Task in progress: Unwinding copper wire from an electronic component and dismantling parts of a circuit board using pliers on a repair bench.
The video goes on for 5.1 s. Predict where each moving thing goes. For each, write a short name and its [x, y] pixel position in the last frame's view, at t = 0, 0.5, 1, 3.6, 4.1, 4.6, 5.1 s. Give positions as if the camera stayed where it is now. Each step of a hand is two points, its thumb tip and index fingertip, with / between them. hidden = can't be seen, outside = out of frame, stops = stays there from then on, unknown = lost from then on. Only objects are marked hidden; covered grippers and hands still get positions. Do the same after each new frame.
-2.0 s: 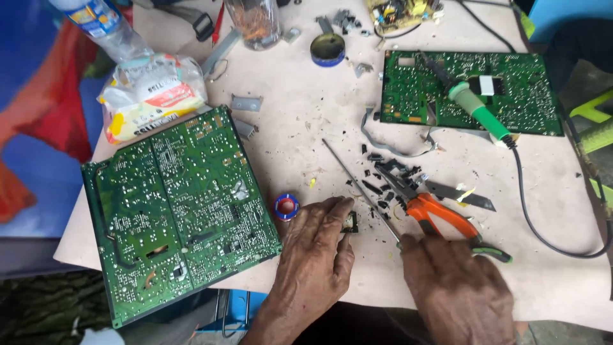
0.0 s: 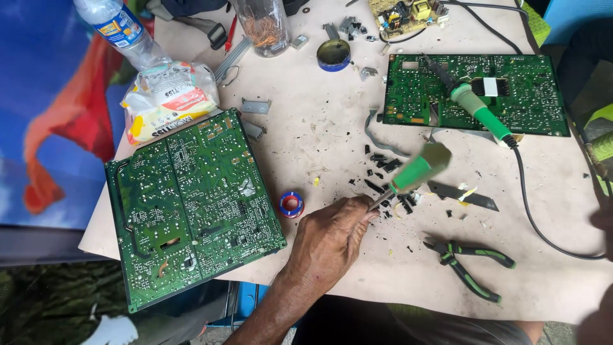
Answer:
green-handled screwdriver: [400, 185] [386, 189] [340, 201] hidden hidden hidden [380, 232]
orange-handled long-nose pliers: hidden hidden [520, 197] [422, 187] stops
left hand: [370, 216]/[371, 209] [367, 218]/[365, 215] [359, 222]/[354, 224] [361, 223]/[349, 194] [344, 226]/[350, 194] [346, 221]/[342, 193] [342, 219]/[346, 197]

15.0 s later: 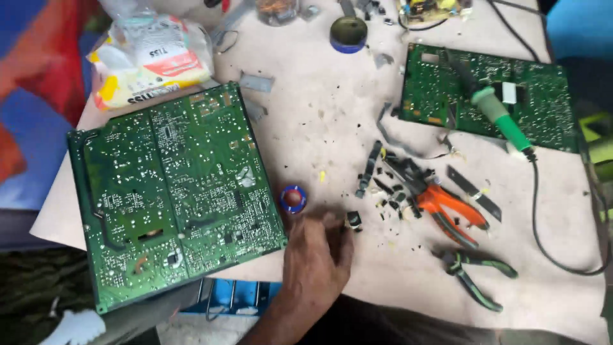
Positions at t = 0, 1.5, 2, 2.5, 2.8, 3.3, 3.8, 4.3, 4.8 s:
green-handled screwdriver: hidden hidden hidden hidden [352, 192] [382, 143] [309, 179] [314, 185] [314, 185]
green and black side cutters: [465, 265] [465, 265] [465, 265] [465, 265] [465, 265] [465, 265] [465, 265] [465, 265] [492, 286]
small transformer coil component: [352, 221] [352, 220] [365, 232] [371, 242] [381, 254] [376, 258] [338, 241] [344, 236] [367, 243]
left hand: [351, 237]/[334, 224] [344, 234]/[335, 221] [362, 243]/[362, 206] [361, 246]/[355, 231] [373, 261]/[374, 242] [372, 269]/[373, 246] [341, 254]/[335, 226] [343, 250]/[341, 226] [362, 251]/[364, 232]

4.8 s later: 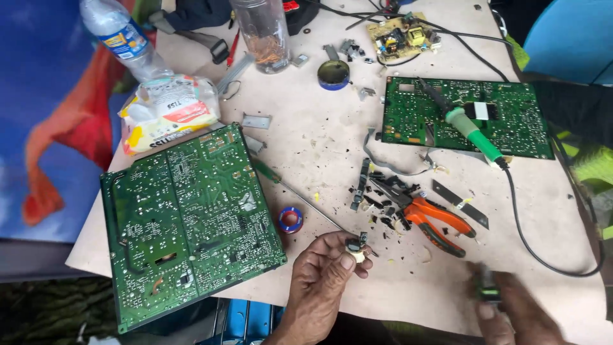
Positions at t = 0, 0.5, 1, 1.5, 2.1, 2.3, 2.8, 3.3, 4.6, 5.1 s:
green and black side cutters: [488, 288] [407, 277] [400, 275] [397, 279] [393, 291] [397, 278] [389, 279] [387, 292] [430, 328] [394, 278]
small transformer coil component: [356, 249] [365, 262] [368, 268] [370, 273] [368, 274] [368, 264] [364, 266] [357, 276] [352, 283] [346, 232]
left hand: [351, 255]/[354, 239] [361, 271]/[364, 252] [365, 279]/[364, 257] [373, 286]/[366, 261] [374, 281]/[368, 258] [367, 280]/[367, 247] [373, 275]/[371, 258] [366, 290]/[358, 279] [349, 275]/[361, 300] [341, 231]/[354, 225]
right hand: [475, 288]/[467, 267] [415, 299]/[409, 245] [397, 290]/[405, 239] [391, 295]/[399, 255] [374, 299]/[369, 302] [386, 286]/[393, 258] [376, 289]/[379, 259] [365, 296]/[369, 287] [381, 331]/outside [382, 285]/[387, 258]

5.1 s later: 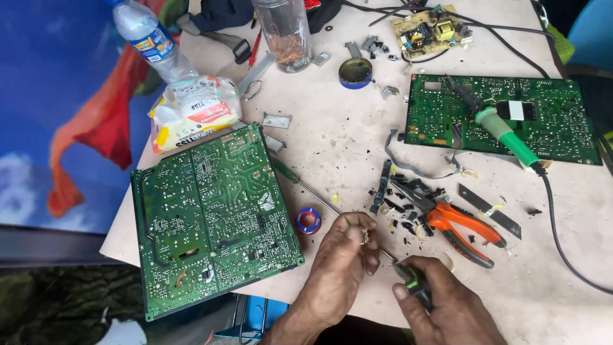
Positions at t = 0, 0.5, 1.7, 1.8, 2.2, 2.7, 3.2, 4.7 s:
green and black side cutters: [413, 283] [419, 270] [428, 271] [427, 269] [420, 273] [413, 279] [407, 275] [432, 267]
small transformer coil component: [362, 235] [373, 251] [377, 265] [380, 267] [387, 271] [387, 280] [384, 275] [402, 280]
left hand: [357, 234]/[371, 228] [373, 261]/[375, 239] [379, 280]/[375, 255] [380, 280]/[376, 256] [390, 285]/[376, 262] [393, 292]/[378, 279] [389, 294]/[373, 260] [408, 295]/[408, 259]
right hand: [400, 289]/[406, 262] [420, 281]/[425, 236] [410, 279]/[411, 253] [421, 281]/[425, 229] [426, 291]/[430, 230] [419, 286]/[429, 236] [400, 290]/[406, 248] [414, 272]/[402, 264]

